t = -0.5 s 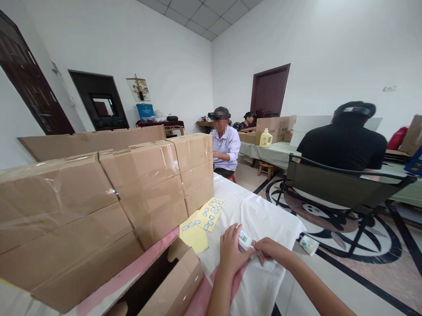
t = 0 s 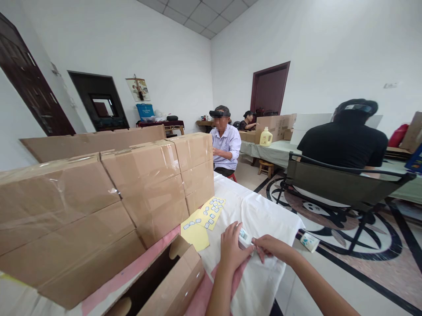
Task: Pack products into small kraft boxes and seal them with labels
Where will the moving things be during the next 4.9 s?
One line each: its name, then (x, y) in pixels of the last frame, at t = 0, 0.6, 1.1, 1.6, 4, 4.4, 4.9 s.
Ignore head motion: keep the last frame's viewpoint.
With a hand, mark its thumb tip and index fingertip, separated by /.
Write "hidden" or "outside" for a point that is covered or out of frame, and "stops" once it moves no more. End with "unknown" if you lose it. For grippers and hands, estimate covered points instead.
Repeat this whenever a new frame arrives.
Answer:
small kraft box: (166, 284) (166, 284) (166, 284) (166, 284) (157, 308) (150, 301) (152, 306)
strip of clear tape: hidden (255, 244) (254, 243) (254, 244) hidden hidden outside
right hand: (250, 237)/(261, 255) (254, 244)/(260, 255) (255, 248)/(260, 255) (256, 250)/(262, 255) (182, 271)/(168, 261) (167, 280)/(158, 264) (164, 274)/(156, 261)

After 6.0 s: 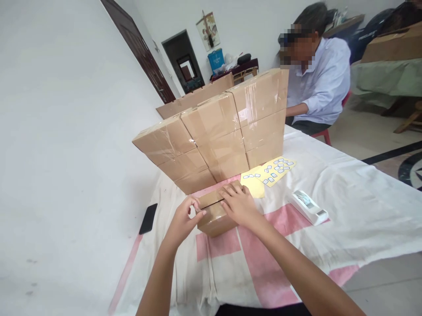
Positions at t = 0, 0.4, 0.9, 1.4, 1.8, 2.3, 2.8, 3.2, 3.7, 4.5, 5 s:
strip of clear tape: (204, 212) (205, 211) (207, 212) (207, 212) (206, 208) (206, 207) (206, 205) (205, 204) (203, 202) (202, 198) hidden
left hand: (202, 209)/(196, 211) (202, 208)/(194, 206) (205, 212)/(200, 206) (206, 212)/(203, 207) (204, 211)/(202, 203) (205, 204)/(202, 202) (207, 202)/(203, 202) (206, 200)/(204, 195) (206, 205)/(198, 196) (201, 197)/(201, 196) (276, 200)/(284, 198)
right hand: (222, 200)/(219, 192) (222, 200)/(219, 192) (222, 201)/(219, 192) (223, 201)/(220, 193) (222, 201)/(219, 192) (222, 201)/(219, 191) (221, 201)/(218, 192) (220, 201)/(218, 192) (220, 203)/(218, 193) (259, 193)/(252, 192) (305, 162)/(300, 158)

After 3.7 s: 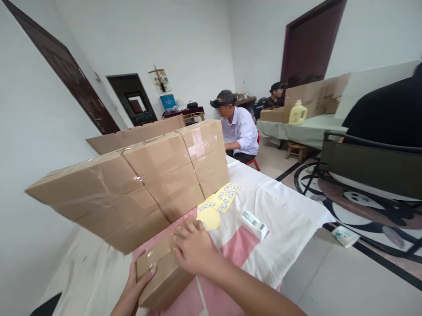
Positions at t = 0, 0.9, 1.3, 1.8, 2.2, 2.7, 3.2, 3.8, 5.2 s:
small kraft box: (164, 273) (172, 259) (168, 261) stops
left hand: (155, 259)/(145, 250) (148, 250)/(148, 248) (228, 227)/(234, 222) (234, 210)/(233, 203) (234, 211)/(234, 204) (234, 211)/(234, 204) (234, 210)/(234, 205) (233, 210)/(234, 205) (218, 202)/(219, 203)
right hand: (173, 250)/(171, 237) (213, 224)/(207, 224) (244, 185)/(241, 182) (238, 188)/(232, 188) (238, 186)/(235, 188) (240, 183)/(238, 184) (241, 183)/(242, 179) (241, 181)/(241, 182) (229, 184)/(231, 184)

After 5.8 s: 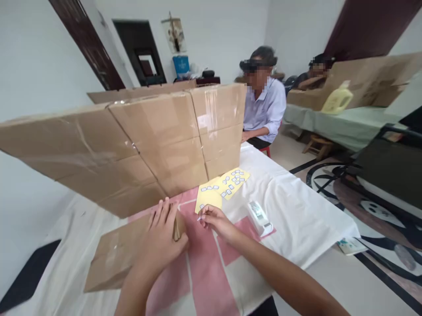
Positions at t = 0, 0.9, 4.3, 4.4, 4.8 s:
small kraft box: (132, 250) (135, 255) hidden (213, 191) (297, 167)
strip of clear tape: hidden (116, 250) hidden (216, 157) hidden
blue-edged label sticker: (199, 218) (183, 245) hidden hidden hidden
left hand: (179, 233)/(176, 206) (171, 266)/(179, 224) unknown
right hand: (199, 219)/(203, 218) (184, 250)/(182, 256) unknown

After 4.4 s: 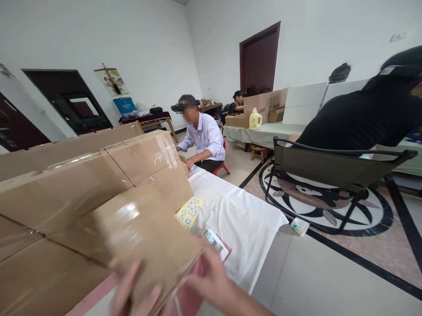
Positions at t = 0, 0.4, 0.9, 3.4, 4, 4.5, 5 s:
small kraft box: (148, 241) (233, 181) (211, 174) (207, 173) (207, 173) hidden hidden
blue-edged label sticker: hidden hidden (224, 167) (104, 206) hidden hidden hidden
right hand: (175, 287)/(182, 240) (242, 196)/(244, 187) (234, 198)/(235, 186) outside outside outside outside

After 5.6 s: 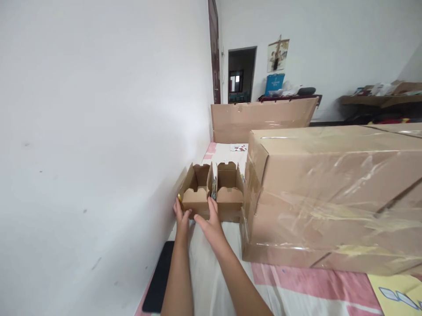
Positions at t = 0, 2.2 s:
left hand: (190, 209)/(178, 196) outside

